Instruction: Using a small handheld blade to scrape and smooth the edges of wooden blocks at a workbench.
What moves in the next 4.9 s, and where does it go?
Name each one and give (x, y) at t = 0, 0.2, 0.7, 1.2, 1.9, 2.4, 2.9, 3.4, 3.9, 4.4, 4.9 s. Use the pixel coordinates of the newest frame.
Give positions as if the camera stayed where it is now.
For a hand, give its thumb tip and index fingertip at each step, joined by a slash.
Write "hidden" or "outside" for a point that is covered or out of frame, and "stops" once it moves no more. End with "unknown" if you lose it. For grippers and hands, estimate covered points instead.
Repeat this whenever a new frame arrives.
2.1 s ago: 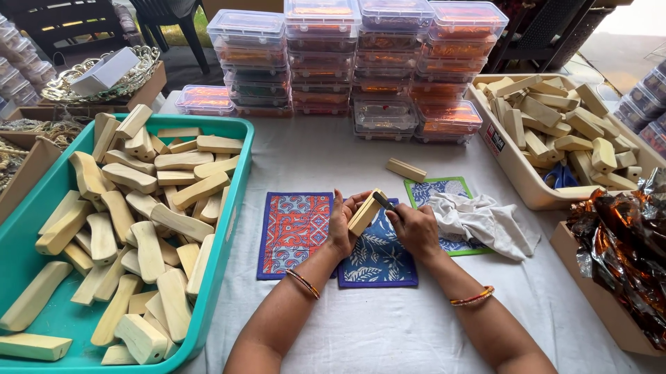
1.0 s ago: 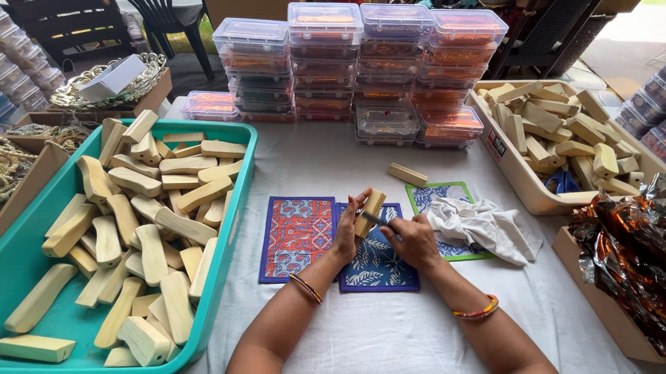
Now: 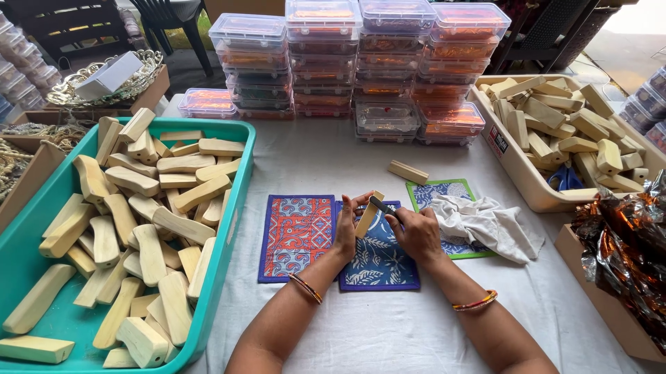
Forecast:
small metal blade: (383, 207) (375, 225) (379, 218) (382, 212) (384, 218) (371, 231) (376, 220) (370, 238) (373, 235) (369, 232) (369, 228)
right hand: (385, 217)/(398, 223) (376, 233)/(390, 236) (379, 228)/(391, 233) (385, 222)/(398, 226) (385, 226)/(398, 232) (374, 237)/(387, 236) (378, 229)/(391, 233) (374, 247)/(388, 246) (376, 243)/(391, 241) (378, 238)/(377, 230) (375, 233)/(381, 227)

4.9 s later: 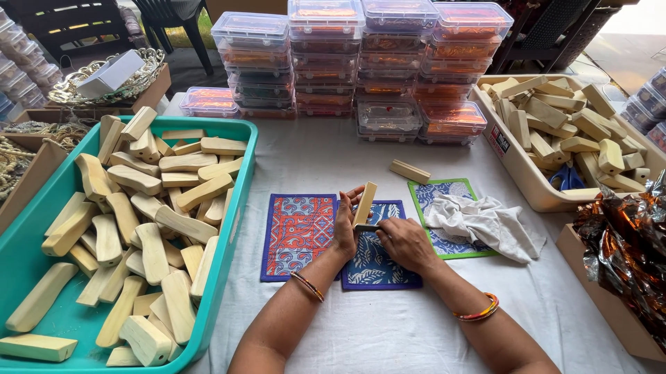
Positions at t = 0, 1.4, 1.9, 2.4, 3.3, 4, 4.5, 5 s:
pale wooden block: (365, 206) (370, 209) (373, 209) (371, 208) (373, 210) (372, 208) (372, 205) (386, 206)
small metal blade: (370, 228) (385, 209) (390, 207) (377, 222) (385, 208) (387, 208) (393, 199) (399, 202)
left hand: (341, 193)/(363, 188) (346, 194)/(371, 190) (354, 194)/(375, 192) (351, 192)/(373, 192) (351, 193)/(375, 194) (364, 199)/(375, 197) (372, 205)/(377, 193) (381, 215)/(387, 197)
right hand: (376, 232)/(382, 226) (392, 217)/(395, 213) (396, 216)/(399, 210) (383, 229)/(386, 221) (389, 217)/(394, 214) (392, 217)/(396, 215) (400, 212)/(402, 214) (407, 212)/(406, 213)

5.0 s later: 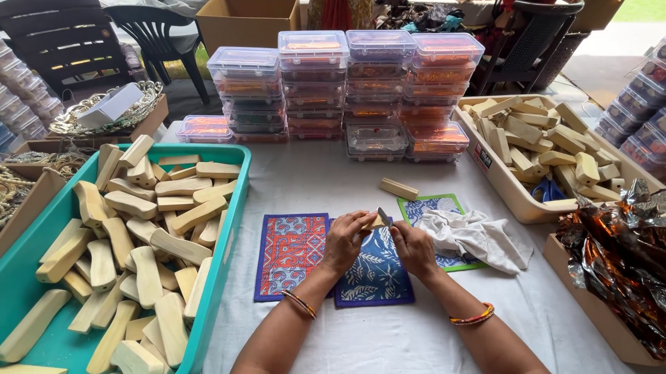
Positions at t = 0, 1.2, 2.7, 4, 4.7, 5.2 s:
pale wooden block: (373, 222) (371, 226) hidden (367, 241) stops
pale wooden block: (399, 189) (399, 189) (357, 218) (356, 226) (356, 226) (350, 221)
small metal blade: (385, 218) hidden (359, 233) (366, 224) (366, 222) (374, 205)
left hand: (368, 232)/(373, 214) (377, 231)/(372, 214) (344, 213)/(359, 208) (339, 214)/(358, 207) (348, 223)/(360, 211) (341, 215)/(354, 204)
right hand: (393, 228)/(393, 229) (410, 213)/(408, 217) (362, 238)/(373, 237) (370, 228)/(377, 232) (371, 227)/(377, 232) (379, 213)/(386, 215)

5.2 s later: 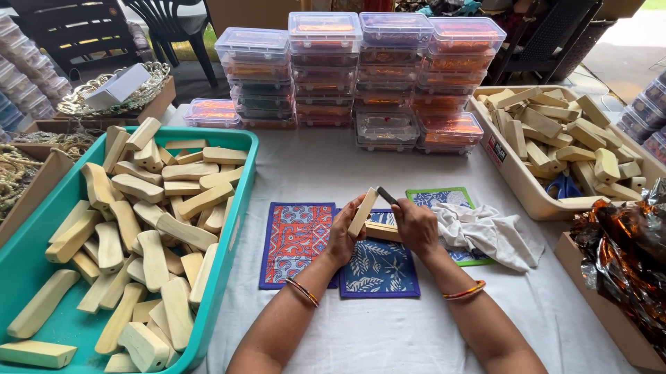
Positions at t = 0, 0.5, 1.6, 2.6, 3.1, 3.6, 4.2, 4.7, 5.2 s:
pale wooden block: (383, 232) (383, 232) (383, 232) (383, 232) (383, 232) (383, 232) (383, 232) (383, 232) (380, 212)
pale wooden block: (362, 212) (366, 214) (367, 217) (367, 213) (361, 216) (362, 222) (360, 220) (344, 211) (360, 216)
small metal blade: (388, 197) (375, 218) (370, 223) (384, 208) (381, 215) (379, 210) (378, 210) (398, 199) (403, 200)
left hand: (354, 205)/(367, 195) (357, 209)/(369, 203) (358, 209)/(374, 206) (364, 214)/(369, 200) (357, 208)/(366, 209) (358, 211)/(368, 196) (353, 207)/(366, 203) (335, 203)/(337, 186) (356, 205)/(338, 192)
right hand: (393, 205)/(399, 207) (382, 220)/(390, 225) (374, 228)/(388, 227) (389, 217)/(391, 219) (388, 220)/(392, 221) (383, 216)/(392, 219) (382, 216)/(390, 218) (401, 205)/(411, 191) (379, 212)/(386, 205)

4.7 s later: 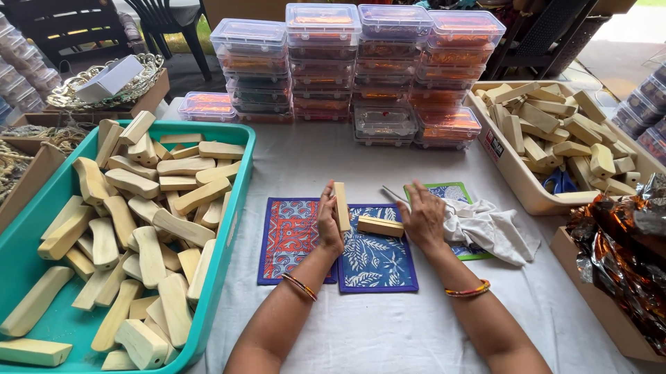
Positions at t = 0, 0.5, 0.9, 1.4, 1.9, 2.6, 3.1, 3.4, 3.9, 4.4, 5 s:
pale wooden block: (380, 226) (378, 208) (370, 210) (362, 207) (375, 224) (368, 202) (356, 198) (361, 201) (356, 202) (360, 215) (353, 211)
pale wooden block: (341, 207) (357, 212) (357, 210) (358, 211) (371, 220) (363, 201) (350, 198) (355, 201) (351, 201) (354, 211) (347, 206)
small metal blade: (395, 195) (400, 196) (400, 196) (400, 196) (400, 196) (390, 190) (365, 211) (368, 210) (363, 199) (361, 217) (366, 212)
left hand: (333, 199)/(334, 182) (354, 201)/(336, 188) (355, 205)/(344, 188) (347, 201)/(347, 190) (369, 232)/(370, 200) (364, 207)/(364, 197) (340, 193)/(352, 194) (346, 194)/(358, 194) (342, 196)/(355, 193) (347, 207)/(360, 202) (339, 200)/(352, 197)
right hand: (398, 201)/(409, 186) (377, 208)/(384, 201) (365, 227)/(374, 200) (364, 232)/(366, 214) (381, 234)/(377, 215) (404, 201)/(404, 190) (376, 219)/(376, 214) (377, 217)/(381, 214) (374, 214)/(374, 200) (370, 227)/(373, 219) (375, 222)/(379, 216)

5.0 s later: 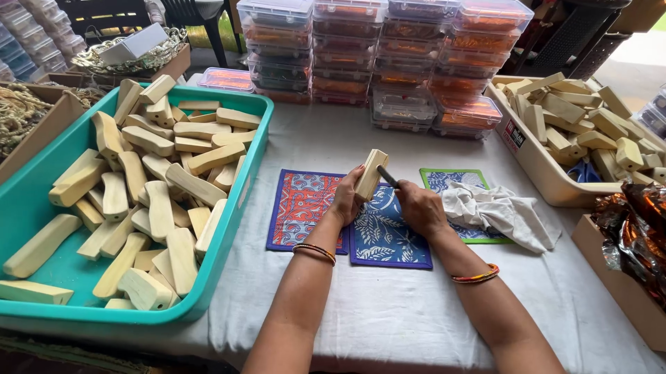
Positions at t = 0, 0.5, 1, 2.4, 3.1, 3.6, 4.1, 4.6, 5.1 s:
small metal blade: (388, 178) (387, 174) (391, 173) (398, 188) (387, 172) (391, 174) (384, 184) (376, 187) (375, 193)
left hand: (359, 166)/(372, 165) (359, 165)/(370, 163) (362, 164)/(374, 161) (382, 185)/(364, 149) (365, 168)/(375, 152) (359, 166)/(372, 148) (360, 166)/(372, 149) (347, 157)/(371, 151) (347, 157)/(370, 151)
right hand: (397, 190)/(400, 185) (396, 187)/(400, 184) (399, 183)/(402, 180) (401, 189)/(407, 193) (397, 181)/(402, 179) (398, 184)/(401, 184) (393, 188)/(400, 194) (389, 193)/(399, 198) (383, 199)/(392, 196)

